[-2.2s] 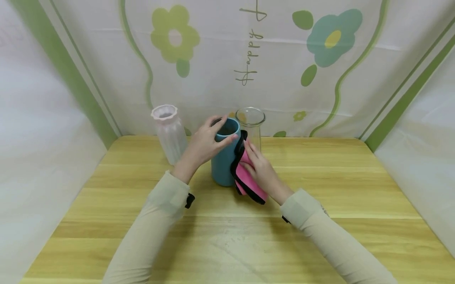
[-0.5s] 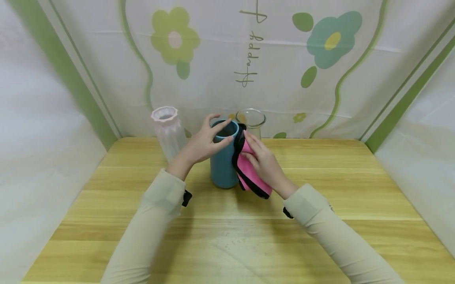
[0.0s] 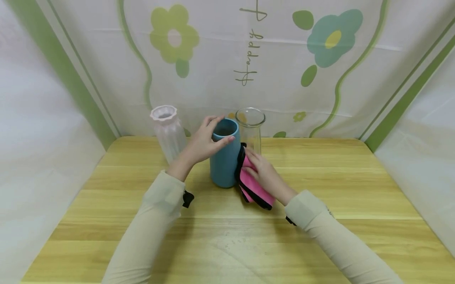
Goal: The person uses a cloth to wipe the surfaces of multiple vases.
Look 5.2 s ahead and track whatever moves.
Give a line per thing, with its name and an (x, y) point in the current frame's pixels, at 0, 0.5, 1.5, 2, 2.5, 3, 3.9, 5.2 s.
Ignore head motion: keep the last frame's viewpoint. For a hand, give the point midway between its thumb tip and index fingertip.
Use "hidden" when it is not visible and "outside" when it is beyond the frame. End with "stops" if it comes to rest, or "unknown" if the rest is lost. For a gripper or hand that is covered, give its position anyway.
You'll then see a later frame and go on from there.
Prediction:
pink cloth with black trim: (252, 181) (253, 187) (249, 185) (251, 188) (248, 163) (246, 174) (248, 165) (246, 165)
right hand: (243, 158) (243, 163) (242, 160) (244, 163) (245, 137) (243, 149) (244, 140) (243, 140)

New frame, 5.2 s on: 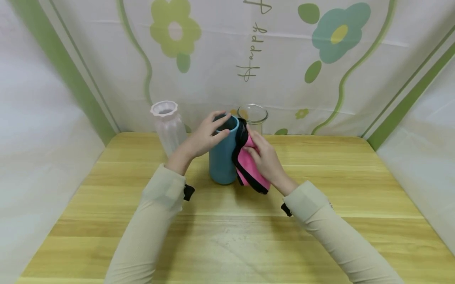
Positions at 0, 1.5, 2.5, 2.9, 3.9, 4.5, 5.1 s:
pink cloth with black trim: (247, 163) (245, 172) (244, 159) (245, 174) (244, 157) (250, 181) (245, 160)
right hand: (245, 137) (241, 146) (242, 134) (240, 149) (242, 131) (241, 156) (241, 133)

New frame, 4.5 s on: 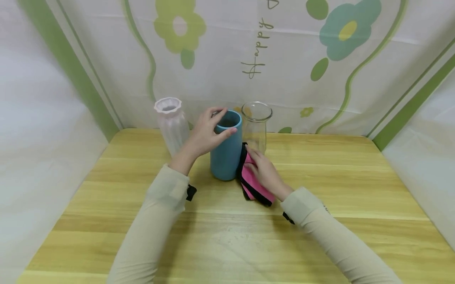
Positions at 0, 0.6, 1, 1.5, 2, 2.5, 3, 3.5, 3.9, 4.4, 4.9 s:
pink cloth with black trim: (253, 179) (249, 159) (251, 179) (249, 164) (243, 162) (251, 180) (248, 161) (251, 180) (249, 175) (248, 166) (253, 179)
right hand: (245, 154) (245, 131) (243, 153) (245, 138) (242, 136) (243, 156) (243, 138) (242, 156) (242, 149) (243, 142) (243, 156)

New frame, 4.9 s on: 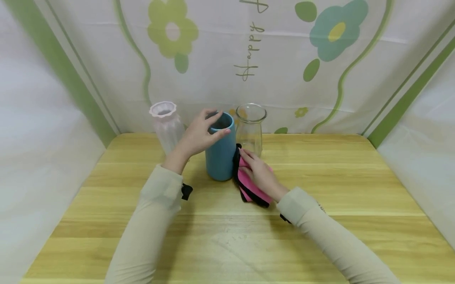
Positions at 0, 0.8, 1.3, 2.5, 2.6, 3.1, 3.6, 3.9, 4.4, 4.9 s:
pink cloth with black trim: (250, 180) (245, 174) (244, 174) (244, 174) (242, 169) (240, 170) (243, 176) (239, 165) (243, 181) (240, 164)
right hand: (239, 157) (238, 152) (237, 149) (236, 149) (235, 143) (235, 143) (235, 150) (234, 138) (235, 155) (235, 137)

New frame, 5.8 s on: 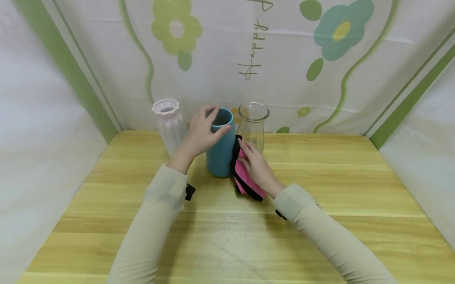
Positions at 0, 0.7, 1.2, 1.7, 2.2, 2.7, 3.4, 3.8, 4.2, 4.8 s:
pink cloth with black trim: (245, 174) (243, 171) (244, 170) (242, 168) (246, 176) (241, 165) (243, 172) (242, 165) (247, 180) (242, 165)
right hand: (238, 147) (237, 146) (237, 144) (237, 141) (239, 150) (237, 138) (238, 146) (237, 138) (237, 154) (239, 138)

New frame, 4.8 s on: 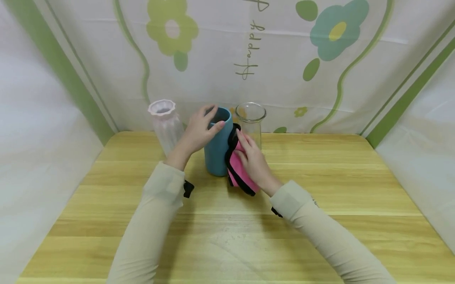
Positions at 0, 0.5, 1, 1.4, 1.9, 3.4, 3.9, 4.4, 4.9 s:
pink cloth with black trim: (240, 166) (244, 177) (240, 163) (242, 175) (241, 170) (239, 162) (244, 178) (240, 167) (242, 175)
right hand: (236, 139) (236, 152) (236, 138) (234, 150) (235, 143) (235, 136) (235, 153) (235, 140) (235, 149)

